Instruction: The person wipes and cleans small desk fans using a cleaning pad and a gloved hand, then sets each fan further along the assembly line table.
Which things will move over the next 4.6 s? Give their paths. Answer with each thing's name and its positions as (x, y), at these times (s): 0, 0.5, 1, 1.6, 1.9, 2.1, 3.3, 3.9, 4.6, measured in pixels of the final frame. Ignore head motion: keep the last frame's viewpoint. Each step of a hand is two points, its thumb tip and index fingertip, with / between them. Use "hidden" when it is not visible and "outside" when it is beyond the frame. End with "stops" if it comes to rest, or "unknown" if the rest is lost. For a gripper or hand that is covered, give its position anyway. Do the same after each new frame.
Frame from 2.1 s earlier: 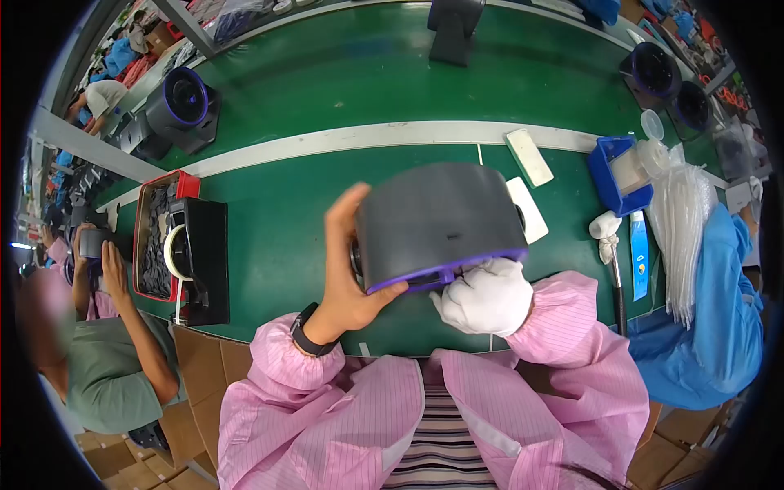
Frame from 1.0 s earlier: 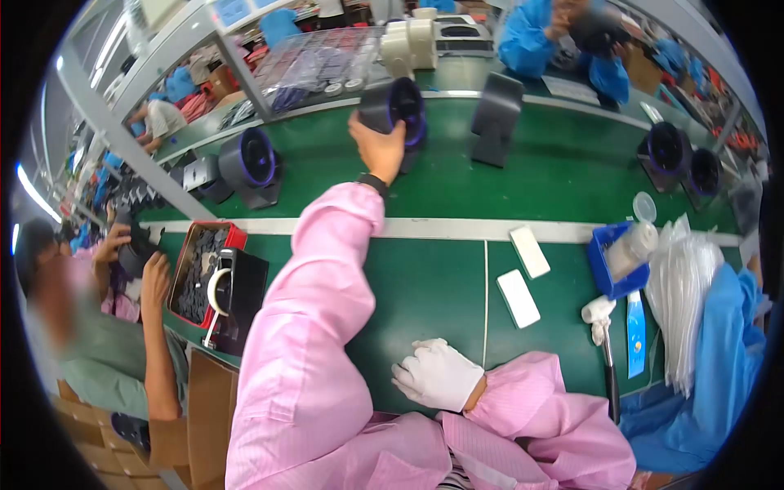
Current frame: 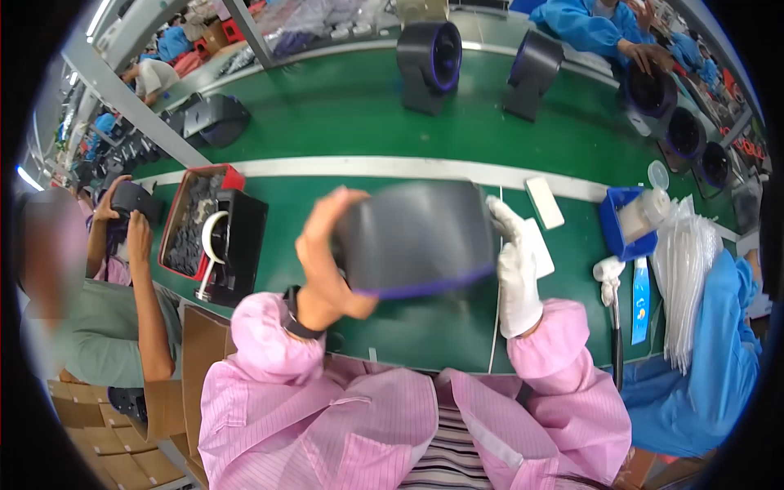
dark gray desk fan with purple rim: (416, 239) (450, 268) (487, 247) (480, 258) (508, 259) (489, 256) (397, 55) (467, 56) (467, 56)
dark gray desk fan with purple rim: hidden hidden hidden hidden hidden (231, 131) (231, 131) (391, 188) (422, 235)
left hand: (379, 256)/(338, 188) (429, 315)/(392, 202) (438, 315)/(410, 223) (442, 304)/(411, 222) (403, 360)/(407, 219) (437, 317)/(395, 192) (393, 85)/(356, 54) (360, 221)/(319, 159) (358, 261)/(383, 190)
right hand: (492, 248)/(495, 207) (438, 341)/(465, 328) (447, 332)/(480, 301) (503, 242)/(514, 204) (466, 313)/(503, 257) (486, 327)/(488, 313) (434, 289)/(429, 277) (474, 231)/(473, 206) (435, 308)/(449, 285)

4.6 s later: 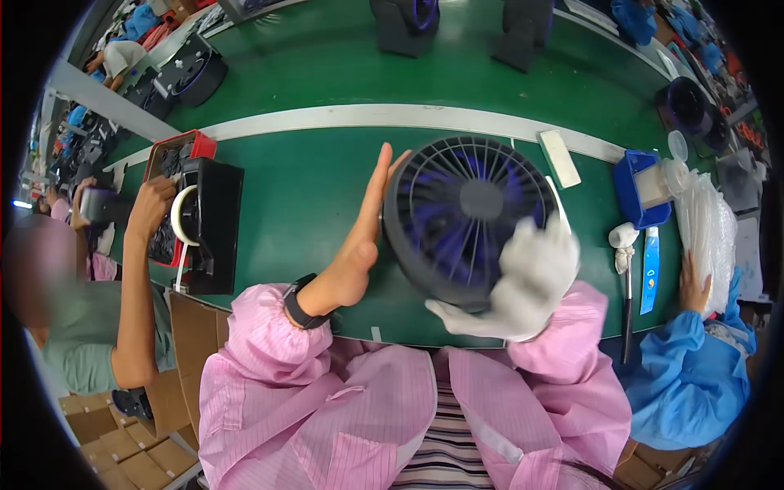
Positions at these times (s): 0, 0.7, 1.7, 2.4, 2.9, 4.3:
dark gray desk fan with purple rim: (472, 220) (490, 217) (398, 122) outside outside outside
left hand: (361, 246)/(382, 143) (434, 248)/(400, 152) (330, 117)/(373, 113) (383, 9)/(322, 2) unknown
right hand: (452, 288)/(477, 266) (403, 316)/(402, 284) (419, 301)/(403, 272) (421, 281)/(413, 259) (407, 230)/(392, 182) (396, 231)/(391, 204)

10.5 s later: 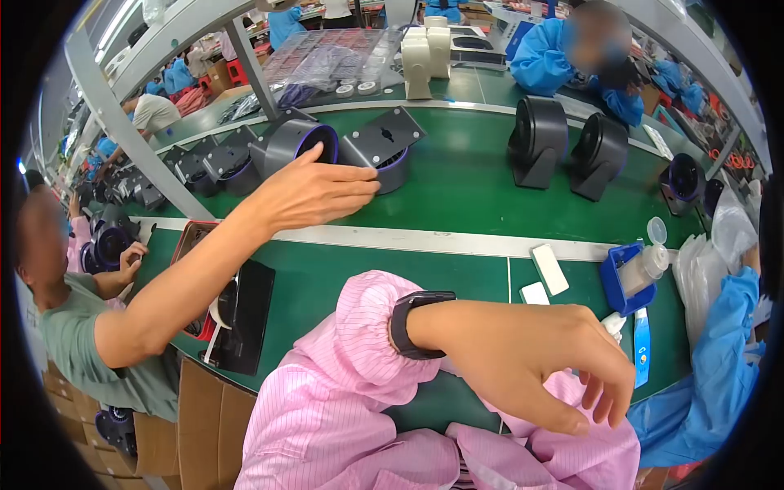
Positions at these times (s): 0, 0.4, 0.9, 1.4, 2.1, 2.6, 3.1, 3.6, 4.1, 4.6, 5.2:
dark gray desk fan with purple rim: (294, 147) (294, 147) (317, 154) (437, 323) (464, 374) (479, 365) (481, 361) (479, 341) (510, 287) (490, 142) (535, 151)
left hand: (573, 437)/(598, 425) (515, 320)/(528, 311) (323, 173)/(273, 173) (390, 345)/(359, 290) (400, 405)/(411, 315) (432, 378)/(420, 306) (438, 389)/(419, 334) (435, 386)/(398, 283) (415, 237)/(438, 233) (474, 166)/(434, 128) (476, 229)/(461, 178)
right hand: (417, 338)/(410, 322) (410, 337)/(402, 325) (411, 334)/(407, 323) (493, 278)/(475, 257) (492, 343)/(492, 319) (493, 407)/(513, 394) (440, 444)/(443, 424) (463, 395)/(469, 389) (422, 397)/(409, 378) (418, 395)/(410, 373) (403, 344)/(401, 318)

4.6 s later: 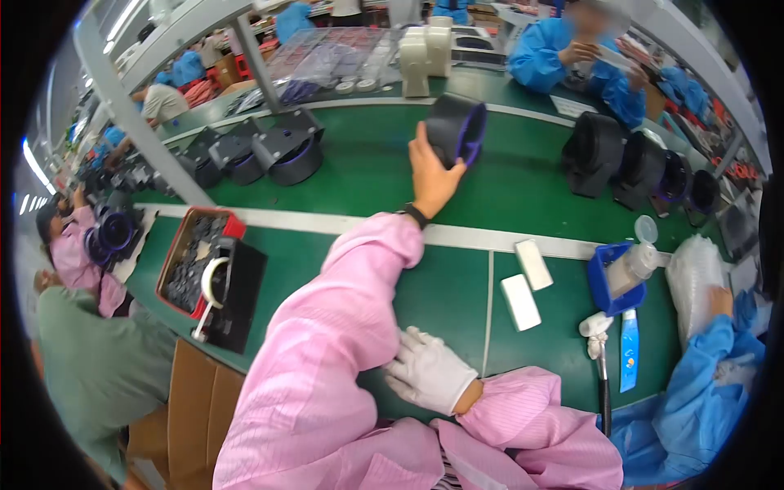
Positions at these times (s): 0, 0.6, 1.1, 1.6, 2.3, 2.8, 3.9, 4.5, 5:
dark gray desk fan with purple rim: (454, 131) (585, 147) stops
left hand: (460, 160)/(421, 123) (460, 222)/(447, 172) (513, 343)/(526, 327) (512, 343)/(526, 326) (512, 342)/(525, 326) (513, 343)/(525, 326) (513, 342)/(525, 326) (529, 351)/(553, 335) (520, 376)/(544, 360)
right hand: (392, 380)/(386, 357) (381, 329)/(381, 304) (391, 290)/(391, 273) (395, 288)/(388, 273) (395, 288)/(389, 273) (395, 287)/(390, 273) (393, 289)/(389, 274) (395, 293)/(397, 274) (395, 291)/(399, 281)

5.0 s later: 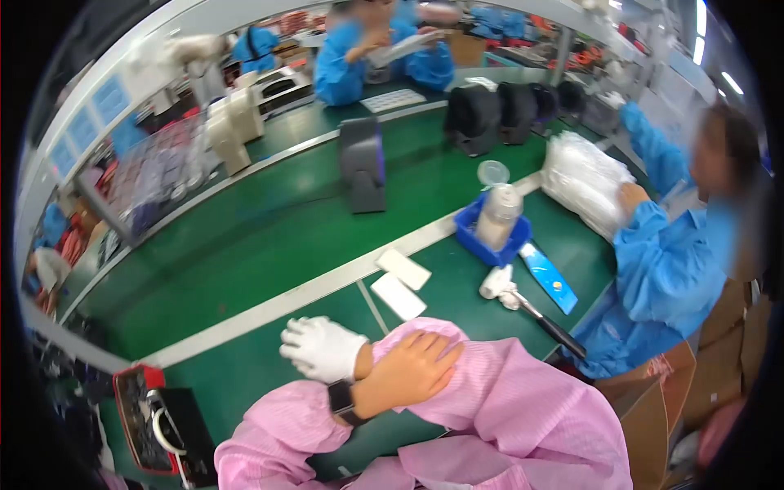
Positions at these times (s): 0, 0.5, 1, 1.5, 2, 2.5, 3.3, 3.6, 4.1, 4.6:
left hand: (450, 371)/(461, 345) (448, 362)/(456, 333) (444, 371)/(455, 345) stops

